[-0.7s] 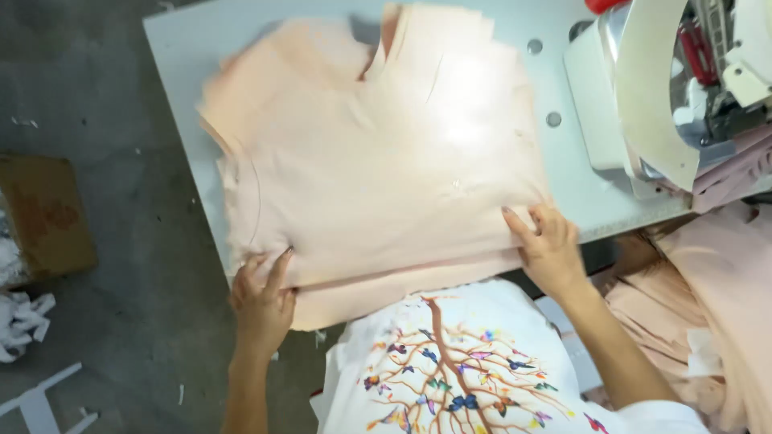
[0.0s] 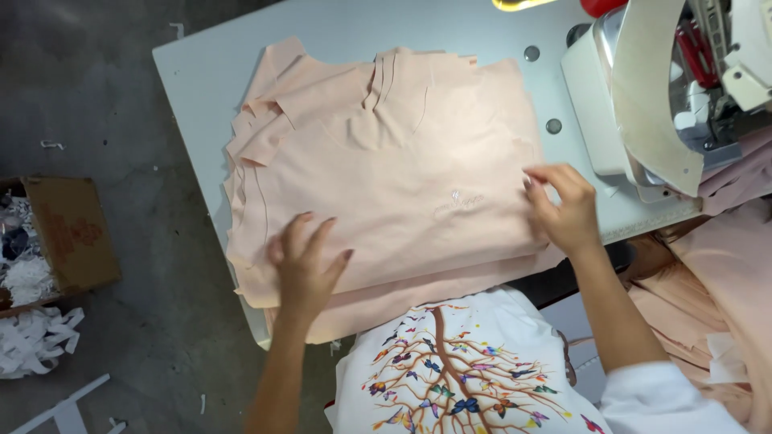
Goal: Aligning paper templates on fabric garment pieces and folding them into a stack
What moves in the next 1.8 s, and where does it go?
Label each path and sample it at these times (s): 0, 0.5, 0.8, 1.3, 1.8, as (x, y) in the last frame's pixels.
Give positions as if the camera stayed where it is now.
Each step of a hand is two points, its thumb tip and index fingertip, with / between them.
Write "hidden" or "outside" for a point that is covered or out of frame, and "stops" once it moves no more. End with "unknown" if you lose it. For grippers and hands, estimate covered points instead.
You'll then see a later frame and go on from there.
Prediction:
pale pink embroidered fabric piece: (398, 203) (398, 195) (404, 195) (412, 215) (431, 275)
left hand: (351, 255)/(336, 222) (397, 193)/(390, 149) (407, 182)/(397, 134) (367, 158)/(334, 151) (314, 333)/(305, 336)
right hand: (526, 183)/(522, 173) (496, 107)/(498, 101) (490, 110)/(495, 106) (544, 90)/(544, 93) (613, 233)/(608, 224)

